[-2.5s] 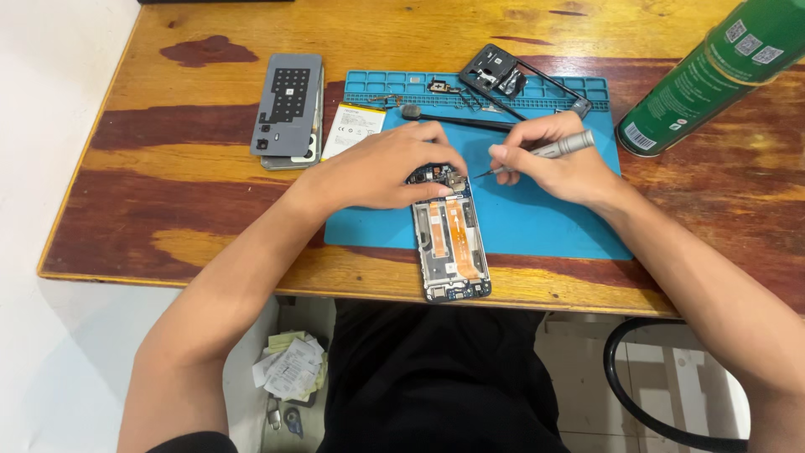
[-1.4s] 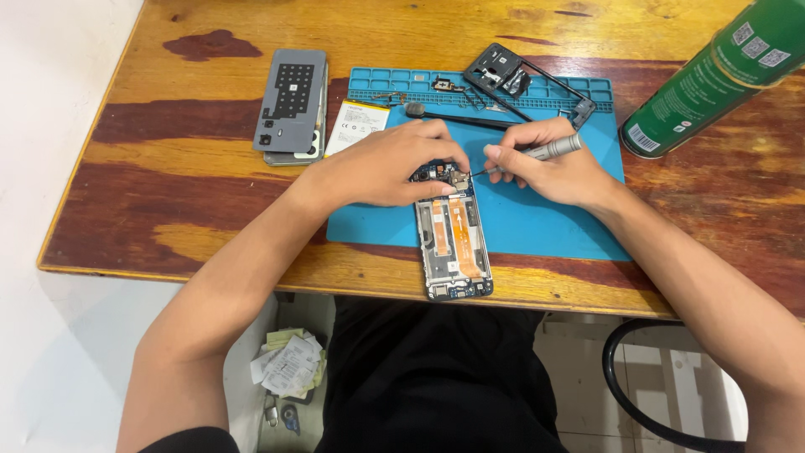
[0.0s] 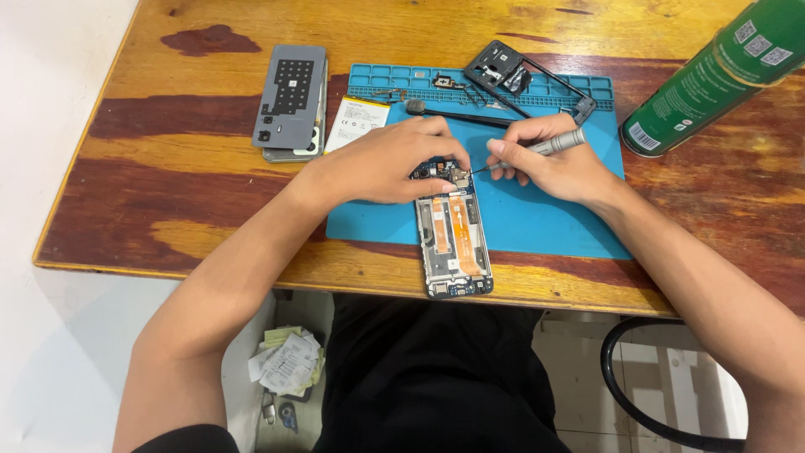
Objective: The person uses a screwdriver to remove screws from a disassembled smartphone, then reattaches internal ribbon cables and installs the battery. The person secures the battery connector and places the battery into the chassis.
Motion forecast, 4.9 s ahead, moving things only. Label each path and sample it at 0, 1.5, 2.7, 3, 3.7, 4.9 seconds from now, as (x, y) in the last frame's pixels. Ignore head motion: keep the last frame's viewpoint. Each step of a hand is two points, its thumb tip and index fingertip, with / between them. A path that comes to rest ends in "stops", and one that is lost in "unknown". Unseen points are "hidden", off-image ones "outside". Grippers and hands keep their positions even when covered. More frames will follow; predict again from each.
opened smartphone chassis: (452, 228) hidden (453, 227) (454, 228) (440, 230) (477, 207)
silver precision screwdriver: (536, 150) (535, 152) (537, 156) (552, 150) (464, 187) hidden
right hand: (493, 147)/(494, 166) (494, 148)/(493, 164) (490, 151)/(496, 167) (504, 139)/(498, 148) (449, 304)/(454, 193) (551, 149)/(528, 140)

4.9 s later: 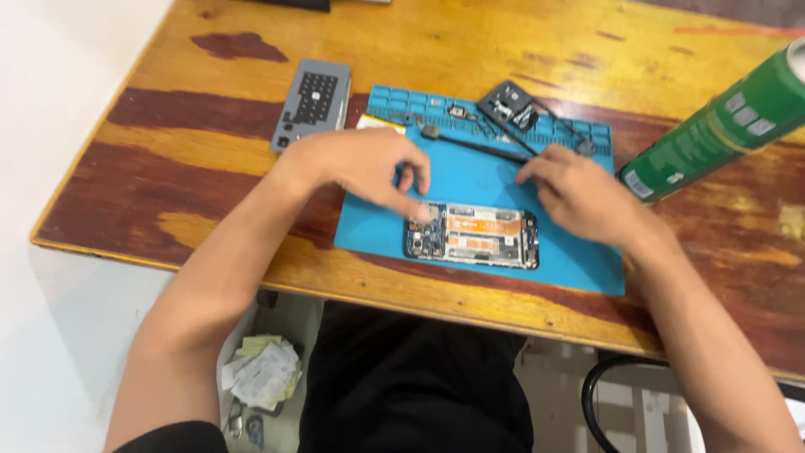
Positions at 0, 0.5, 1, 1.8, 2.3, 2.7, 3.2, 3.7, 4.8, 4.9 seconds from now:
opened smartphone chassis: (472, 235) (455, 244) (464, 248) (471, 247) stops
left hand: (417, 223)/(413, 194) (401, 272)/(422, 207) (393, 259)/(422, 199) (403, 245)/(423, 201) (413, 217)/(420, 210) (413, 214)/(417, 208) (415, 211)/(419, 205) (415, 206)/(421, 201) (410, 205)/(421, 189) (410, 205)/(421, 189)
right hand: (542, 190)/(522, 179) (463, 304)/(453, 217) (441, 308)/(425, 204) (445, 298)/(429, 212) (453, 292)/(436, 213) (452, 293)/(434, 207) (453, 290)/(434, 208) (452, 290)/(433, 206) (437, 286)/(418, 211) (437, 285)/(418, 211)

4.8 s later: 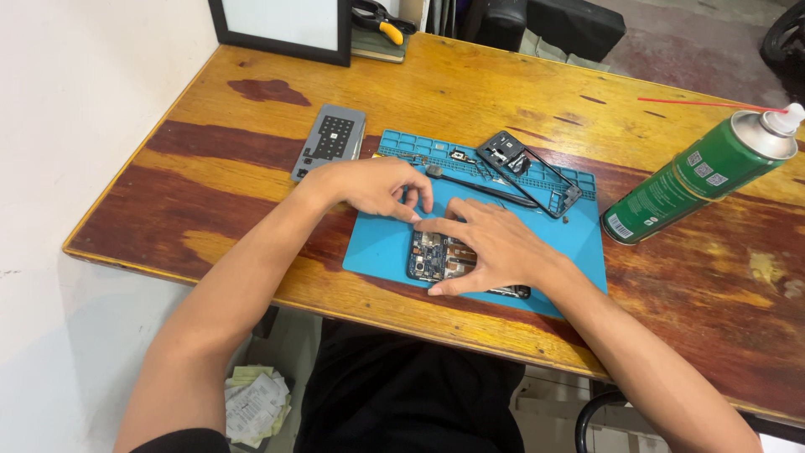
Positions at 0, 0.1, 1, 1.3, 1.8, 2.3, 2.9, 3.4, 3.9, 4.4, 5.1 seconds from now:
right hand: (436, 299)/(420, 230) (435, 298)/(420, 229) (441, 295)/(428, 229) (442, 293)/(429, 230) (442, 293)/(431, 230) (443, 291)/(430, 227) (442, 290)/(430, 226) (443, 290)/(432, 225) (443, 290)/(431, 226) (444, 290)/(437, 220) (444, 286)/(442, 221)

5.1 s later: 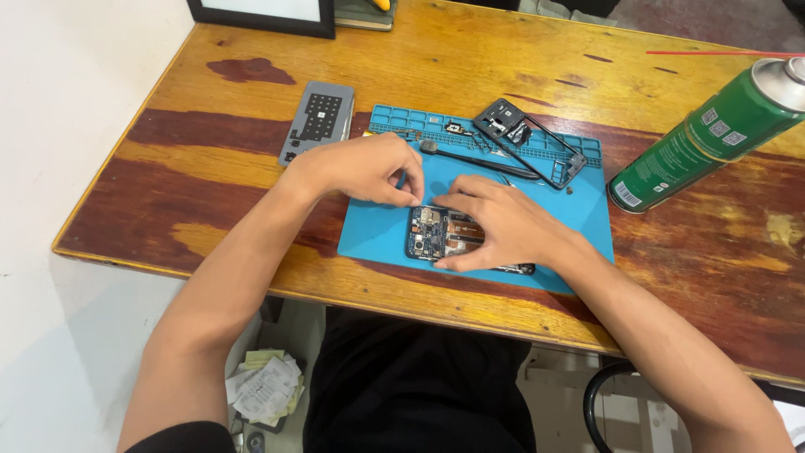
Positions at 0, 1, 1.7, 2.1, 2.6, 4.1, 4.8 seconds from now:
opened smartphone chassis: (469, 240) (466, 238) (467, 238) (468, 227) (475, 189) (477, 200) (475, 200)
left hand: (409, 206)/(415, 204) (413, 203)/(414, 193) (416, 190)/(415, 182) (433, 172)/(421, 180) (459, 135)/(470, 147) (494, 177)/(494, 156) (487, 170)/(486, 153)
right hand: (444, 270)/(440, 201) (440, 266)/(429, 200) (436, 267)/(429, 197) (445, 251)/(442, 182) (478, 166)/(486, 126) (512, 151)/(516, 167) (508, 152)/(505, 155)

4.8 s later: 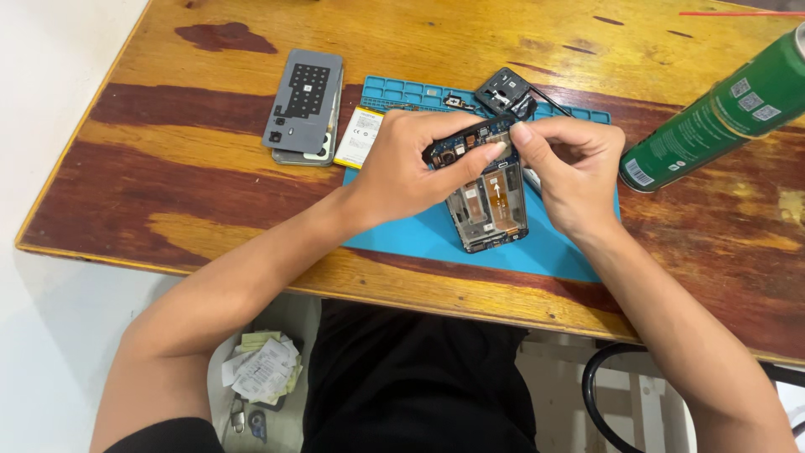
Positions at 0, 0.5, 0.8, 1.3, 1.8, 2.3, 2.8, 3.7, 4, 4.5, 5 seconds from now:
left hand: (497, 155)/(495, 134) (496, 153)/(498, 131) (495, 154)/(499, 132) (485, 139)/(481, 143) (485, 139)/(474, 148) (486, 142)/(481, 140) (493, 163)/(493, 142) (498, 155)/(496, 141) (497, 150)/(496, 145) (496, 151)/(494, 146) (493, 147)/(490, 141)
right hand: (517, 131)/(514, 134) (520, 135)/(515, 132) (518, 140)/(514, 132) (506, 148)/(506, 139) (499, 155)/(499, 145) (509, 147)/(511, 128) (509, 146)/(523, 131) (514, 146)/(522, 136) (508, 149)/(518, 141) (510, 150)/(523, 142) (517, 145)/(523, 143)

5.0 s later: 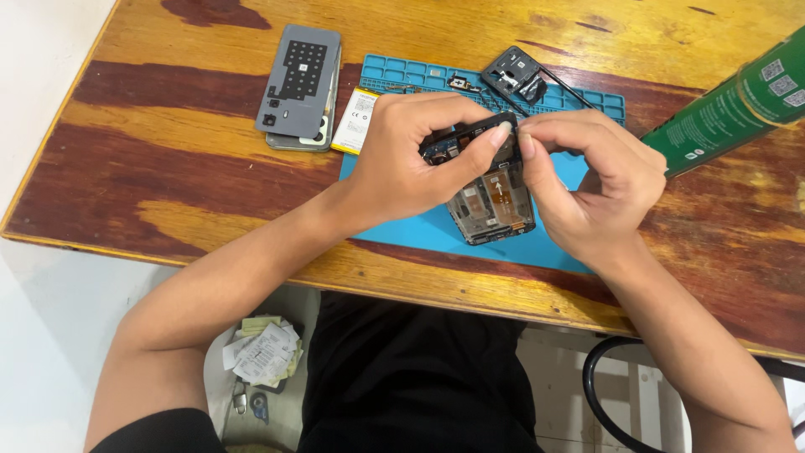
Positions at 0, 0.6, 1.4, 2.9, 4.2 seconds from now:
opened smartphone chassis: (484, 180) (479, 178) (467, 168) stops
left hand: (501, 134)/(498, 128) (494, 125)/(492, 123) (480, 98)/(466, 122) (488, 101)/(464, 127) (478, 94)/(476, 112)
right hand: (527, 132)/(534, 130) (521, 138)/(520, 120) (500, 157)/(511, 148) (505, 145)/(505, 138) (502, 138)/(498, 102)

